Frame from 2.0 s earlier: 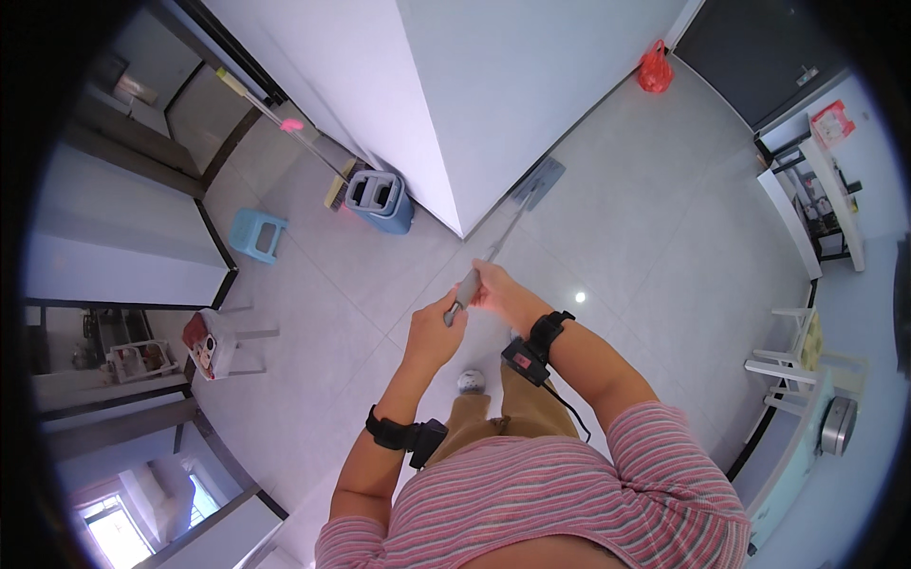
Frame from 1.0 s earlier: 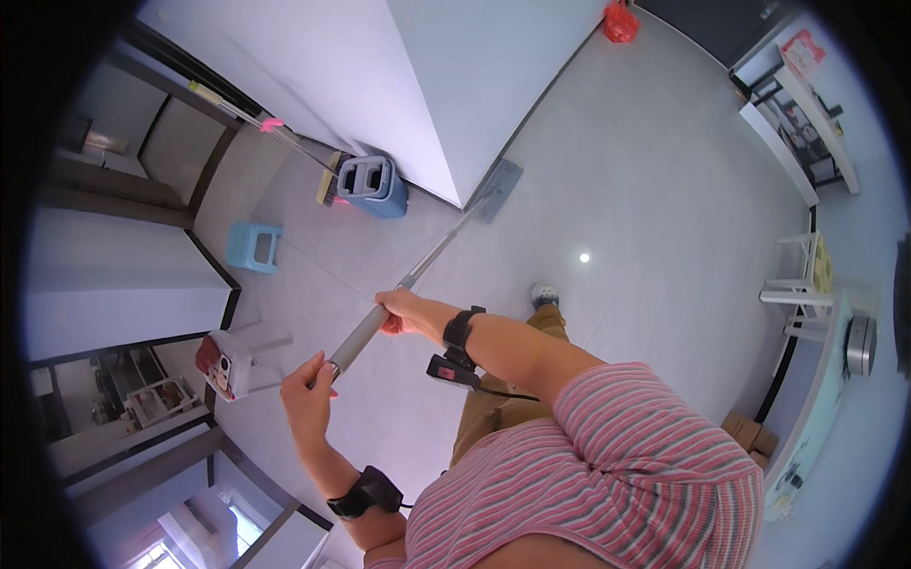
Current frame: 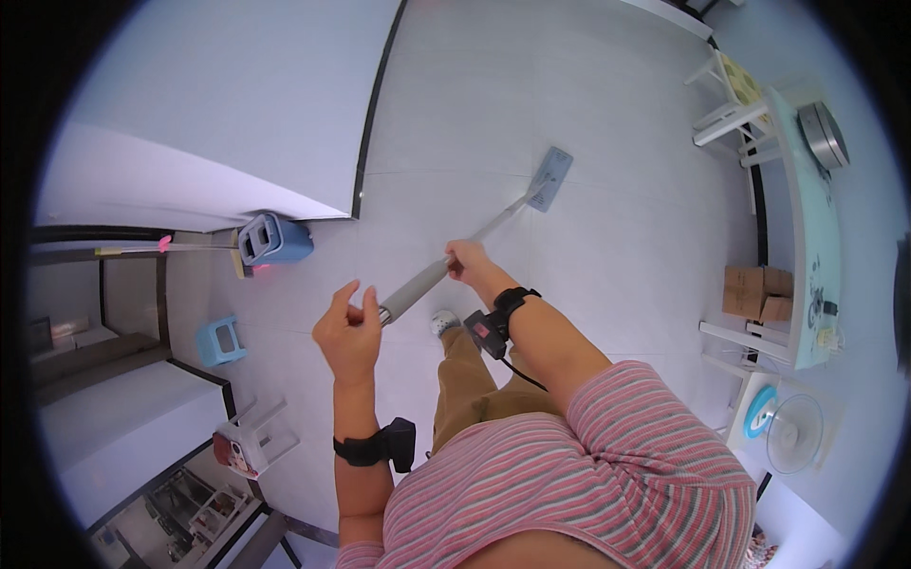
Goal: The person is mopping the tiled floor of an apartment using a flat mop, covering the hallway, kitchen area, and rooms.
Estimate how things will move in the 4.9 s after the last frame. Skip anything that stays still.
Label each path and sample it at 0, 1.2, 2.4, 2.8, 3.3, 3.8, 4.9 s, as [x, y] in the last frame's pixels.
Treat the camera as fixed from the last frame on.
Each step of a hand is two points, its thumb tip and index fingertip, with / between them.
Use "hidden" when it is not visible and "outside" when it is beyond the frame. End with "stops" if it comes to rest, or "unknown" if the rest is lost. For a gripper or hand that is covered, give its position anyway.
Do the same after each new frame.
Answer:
flat mop with grey handle: [480, 235] [440, 345] [622, 377] [666, 345] [737, 324] [759, 275] [779, 229]
left hand: [369, 290]/[357, 284] [293, 436]/[287, 430] [579, 410]/[591, 391] [641, 355]/[649, 334] [734, 346]/[736, 336] [758, 278]/[761, 274] [778, 228]/[774, 227]
right hand: [443, 247]/[450, 248] [380, 358]/[383, 361] [584, 340]/[578, 336] [622, 308]/[618, 307] [700, 300]/[694, 298] [722, 255]/[718, 257] [754, 220]/[752, 223]

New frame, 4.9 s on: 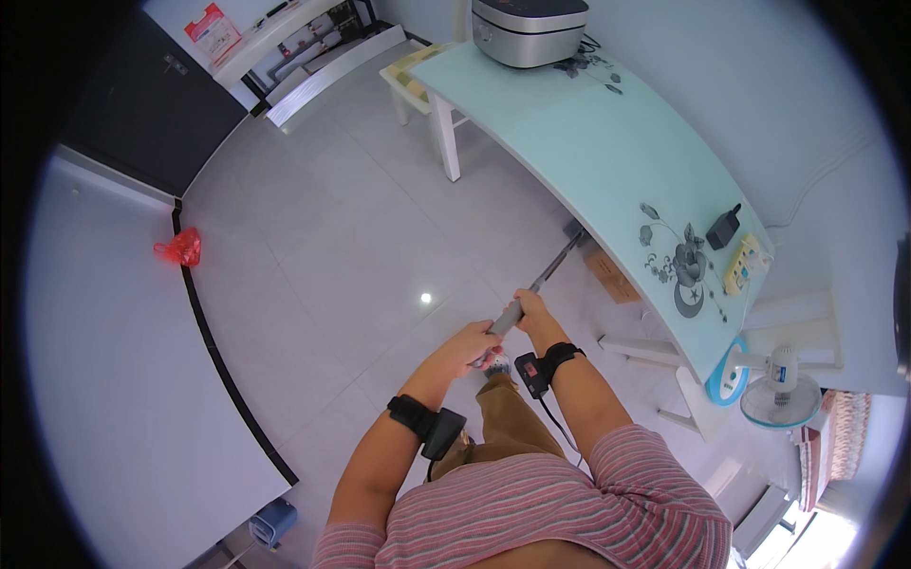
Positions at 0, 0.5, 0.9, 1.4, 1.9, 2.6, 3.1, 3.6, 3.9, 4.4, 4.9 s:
flat mop with grey handle: [542, 277] [474, 251] [442, 286] [397, 334] [385, 348] [341, 501] [347, 522] [400, 498] [465, 464] [463, 486] [408, 555]
left hand: [499, 339]/[503, 330] [440, 330]/[447, 321] [411, 376]/[418, 364] [370, 435]/[377, 425] [384, 427]/[390, 419] [377, 561]/[376, 549] outside/[381, 565] outside/[426, 551] [480, 549]/[467, 524] [465, 566]/[457, 545] outside
right hand: [514, 286]/[516, 288] [449, 282]/[451, 284] [421, 318]/[423, 318] [380, 369]/[385, 366] [389, 366]/[393, 365] [362, 508]/[364, 506] [367, 526]/[368, 522] [414, 508]/[416, 501] [463, 474]/[464, 468] [456, 492]/[459, 488] [415, 568]/[417, 561]

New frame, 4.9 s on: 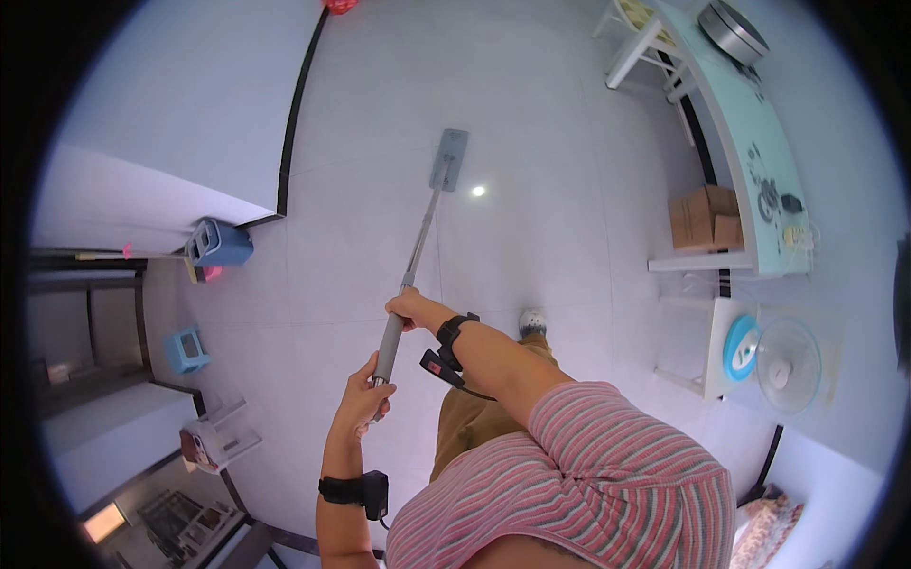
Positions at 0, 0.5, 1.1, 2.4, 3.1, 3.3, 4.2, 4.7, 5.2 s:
flat mop with grey handle: [416, 257] [508, 290] [553, 346] [557, 388] [585, 393] [574, 388] [321, 340] [409, 399] [482, 442]
left hand: [393, 386]/[380, 352] [461, 403]/[455, 363] [477, 439]/[479, 401] [463, 461]/[481, 422] [503, 446]/[523, 410] [481, 440]/[504, 407] [269, 447]/[267, 413] [336, 473]/[347, 438] [396, 488]/[417, 462]
right hand: [388, 305]/[395, 301] [469, 318]/[474, 314] [499, 359]/[500, 357] [506, 385]/[508, 385] [550, 377]/[550, 383] [527, 373]/[527, 376] [295, 373]/[303, 371] [383, 400]/[388, 403] [455, 423]/[456, 426]

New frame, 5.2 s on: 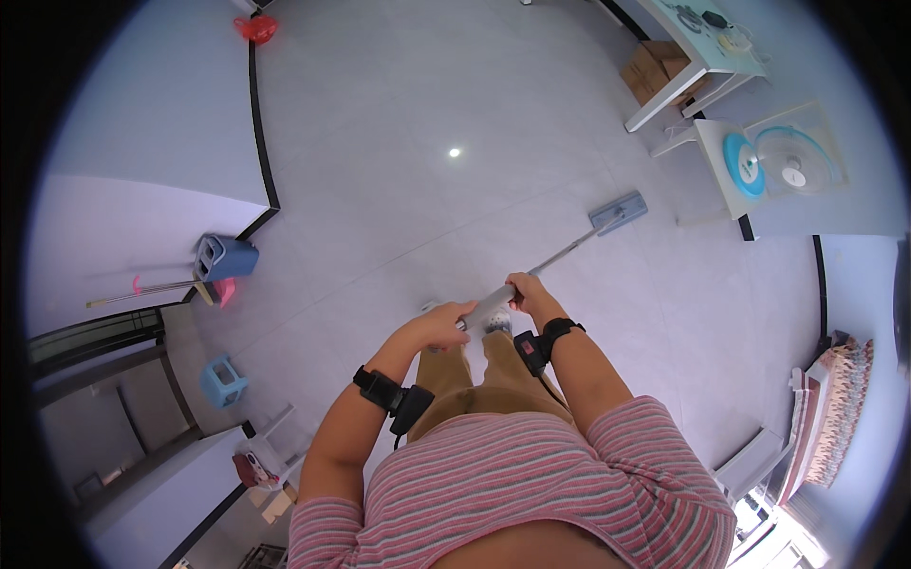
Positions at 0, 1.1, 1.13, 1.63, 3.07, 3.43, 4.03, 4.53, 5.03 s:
flat mop with grey handle: [542, 265] [463, 244] [471, 249] [573, 365] [663, 387] [660, 384] [680, 396] [677, 415] [611, 452]
left hand: [469, 335]/[482, 300] [359, 315]/[378, 280] [364, 316]/[384, 281] [477, 361]/[511, 341] unknown
right hand: [509, 275]/[511, 278] [426, 252]/[431, 256] [432, 254]/[437, 257] [540, 338]/[536, 341] [667, 371]/[666, 375] [664, 368]/[661, 372] [668, 347]/[663, 350] [672, 362]/[667, 366] [607, 409]/[605, 412]

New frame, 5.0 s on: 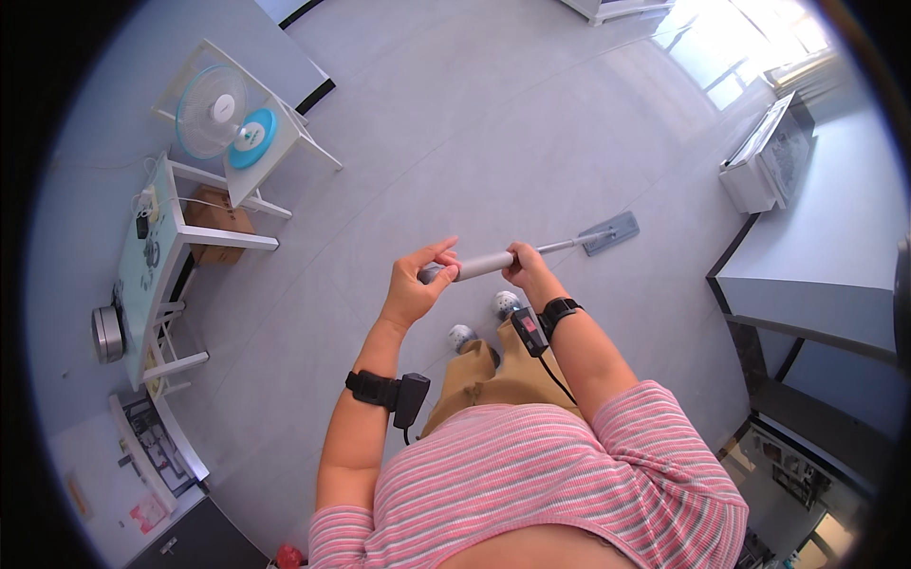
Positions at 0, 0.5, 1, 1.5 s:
flat mop with grey handle: [541, 249] [436, 245] [432, 236] [532, 276]
left hand: [448, 261]/[454, 241] [305, 298]/[324, 292] [296, 278]/[304, 271] [433, 261]/[439, 261]
right hand: [507, 244]/[512, 246] [398, 255]/[404, 257] [391, 245]/[395, 248] [498, 264]/[503, 267]

